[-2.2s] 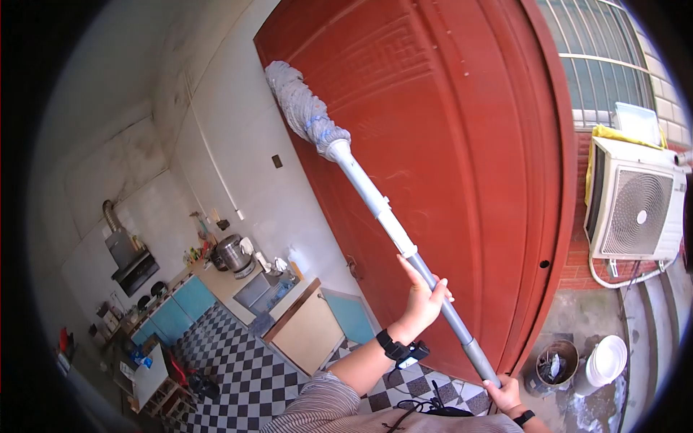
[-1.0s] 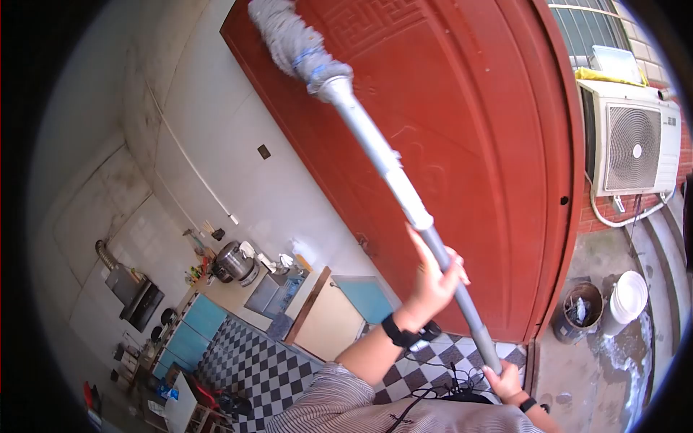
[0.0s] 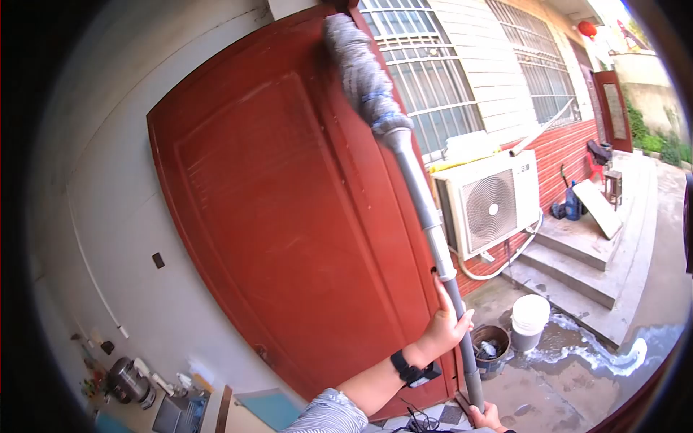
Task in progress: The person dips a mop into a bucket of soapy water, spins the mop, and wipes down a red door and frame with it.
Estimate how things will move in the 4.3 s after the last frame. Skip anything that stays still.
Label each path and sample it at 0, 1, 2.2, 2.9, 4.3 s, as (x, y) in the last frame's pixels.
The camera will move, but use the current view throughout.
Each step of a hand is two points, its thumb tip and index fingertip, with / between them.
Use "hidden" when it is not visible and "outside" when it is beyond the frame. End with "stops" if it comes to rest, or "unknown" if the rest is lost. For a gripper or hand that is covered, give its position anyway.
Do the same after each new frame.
gray twist mop: (434, 233) (394, 163) (467, 305) (428, 264) (268, 296)
left hand: (470, 310)/(433, 275) (436, 227)/(392, 192) (493, 368)/(471, 334) (453, 310)/(445, 287) (303, 321)/(302, 323)
right hand: (471, 405)/(473, 412) (457, 357)/(457, 364) outside (475, 401)/(483, 404) (398, 414)/(411, 416)

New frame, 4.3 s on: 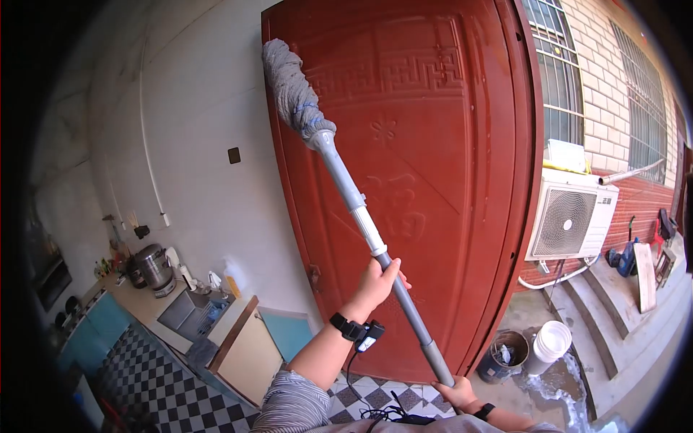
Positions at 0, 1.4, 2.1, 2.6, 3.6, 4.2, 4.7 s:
gray twist mop: (364, 221) (428, 201) (382, 237) (365, 234) (413, 311) (359, 205) (384, 299)
left hand: (398, 258)/(395, 260) (453, 248)/(448, 248) (417, 268)/(413, 269) (399, 265)/(393, 267) (448, 346)/(443, 340) (390, 241)/(381, 240) (416, 329)/(410, 323)
right hand: (434, 382)/(442, 388) (451, 379)/(457, 389) (464, 377)/(473, 375) (437, 383)/(442, 387) (468, 427)/(474, 430) (415, 376)/(422, 385) (444, 416)/(450, 416)

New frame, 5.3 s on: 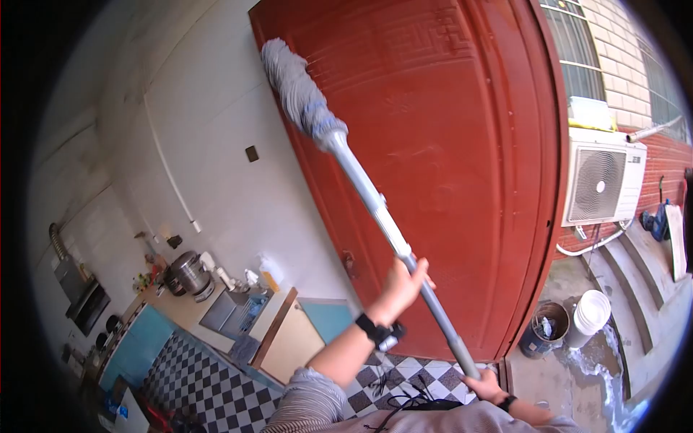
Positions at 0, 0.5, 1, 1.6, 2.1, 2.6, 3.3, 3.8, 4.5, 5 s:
gray twist mop: (388, 224) (526, 271) (518, 283) (462, 277) (564, 308) (461, 296) (509, 316) (544, 330) (527, 285) (540, 309)
left hand: (424, 259)/(417, 258) (546, 320)/(545, 304) (539, 332)/(539, 324) (499, 314)/(497, 306) (573, 356)/(573, 354) (494, 329)/(494, 331) (538, 350)/(535, 353) (563, 366)/(559, 367) (546, 326)/(542, 328) (553, 350)/(551, 352)
right hand: (461, 376)/(465, 379) (505, 413)/(508, 414) (512, 420)/(517, 420) (508, 409)/(514, 408) unknown

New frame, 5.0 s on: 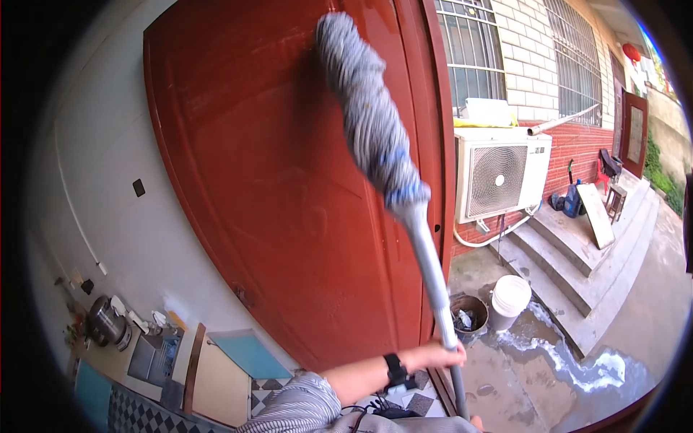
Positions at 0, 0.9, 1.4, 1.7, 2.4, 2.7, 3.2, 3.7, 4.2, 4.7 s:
gray twist mop: (443, 314) (470, 297) (467, 309) (461, 322) (411, 193) (412, 214) (404, 281) (335, 274) (387, 347) (286, 265)
left hand: (463, 355)/(463, 356) (485, 342)/(483, 346) (484, 350)/(481, 345) (474, 358)/(479, 346) (427, 208)/(425, 210) (427, 227)/(426, 228) (415, 292)/(415, 288) (343, 287)/(345, 285) (402, 356)/(403, 351) (303, 270)/(304, 270)
right hand: (453, 415)/(459, 413) (460, 410)/(465, 413) (463, 417)/(469, 420) (462, 427)/(468, 429) (485, 333)/(500, 330) (507, 328)/(519, 326) (491, 375)/(504, 369) (439, 391)/(453, 387) (473, 414)/(483, 411) (403, 381)/(414, 375)

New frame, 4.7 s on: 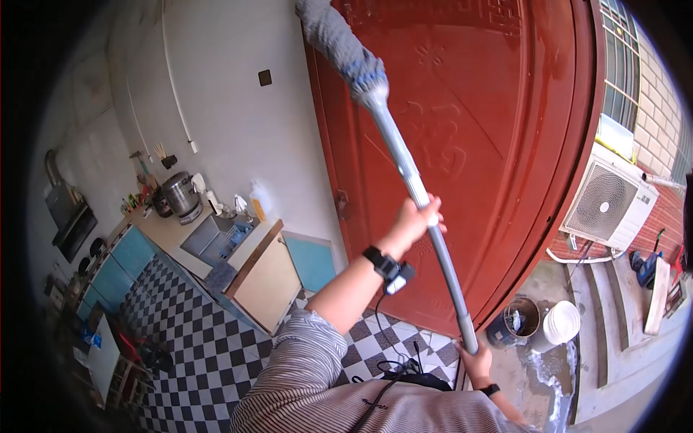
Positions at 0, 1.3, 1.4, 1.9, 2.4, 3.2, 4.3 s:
gray twist mop: (416, 189) (391, 156) (397, 166) (446, 292) (470, 216) (450, 261) (572, 183)
left hand: (438, 199)/(436, 200) (416, 166)/(411, 170) (424, 176)/(419, 179) (473, 293)/(471, 295) (503, 227)/(496, 223) (474, 261)/(473, 255) (583, 181)/(586, 186)
right hand: (460, 345)/(470, 345) (444, 324)/(458, 327) (454, 330)/(467, 332) (521, 393)/(531, 393) (512, 354)/(521, 356) (518, 373)/(527, 374) (644, 290)/(649, 280)

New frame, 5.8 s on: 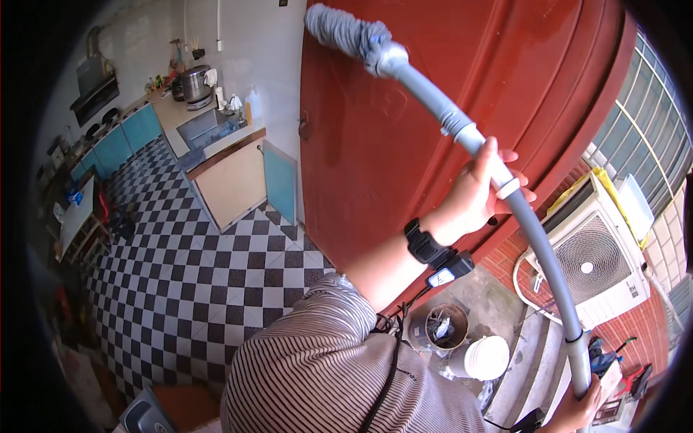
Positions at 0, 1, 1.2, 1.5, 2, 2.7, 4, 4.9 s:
gray twist mop: (472, 142) (434, 174) (434, 195) (406, 254) (407, 241) (411, 236) (584, 219) (500, 308)
left hand: (482, 139)/(508, 156) (439, 166)/(468, 178) (440, 189)/(467, 199) (411, 241)/(430, 249) (414, 231)/(430, 242) (416, 225)/(437, 235) (609, 235)/(605, 245) (480, 271)/(480, 279)
right hand: (579, 375)/(592, 375) (568, 373)/(580, 371) (571, 369)/(584, 363) (549, 361)/(557, 358) (535, 376)/(545, 366) (544, 380)/(554, 373) (539, 417)/(557, 417) (598, 406)/(609, 396)

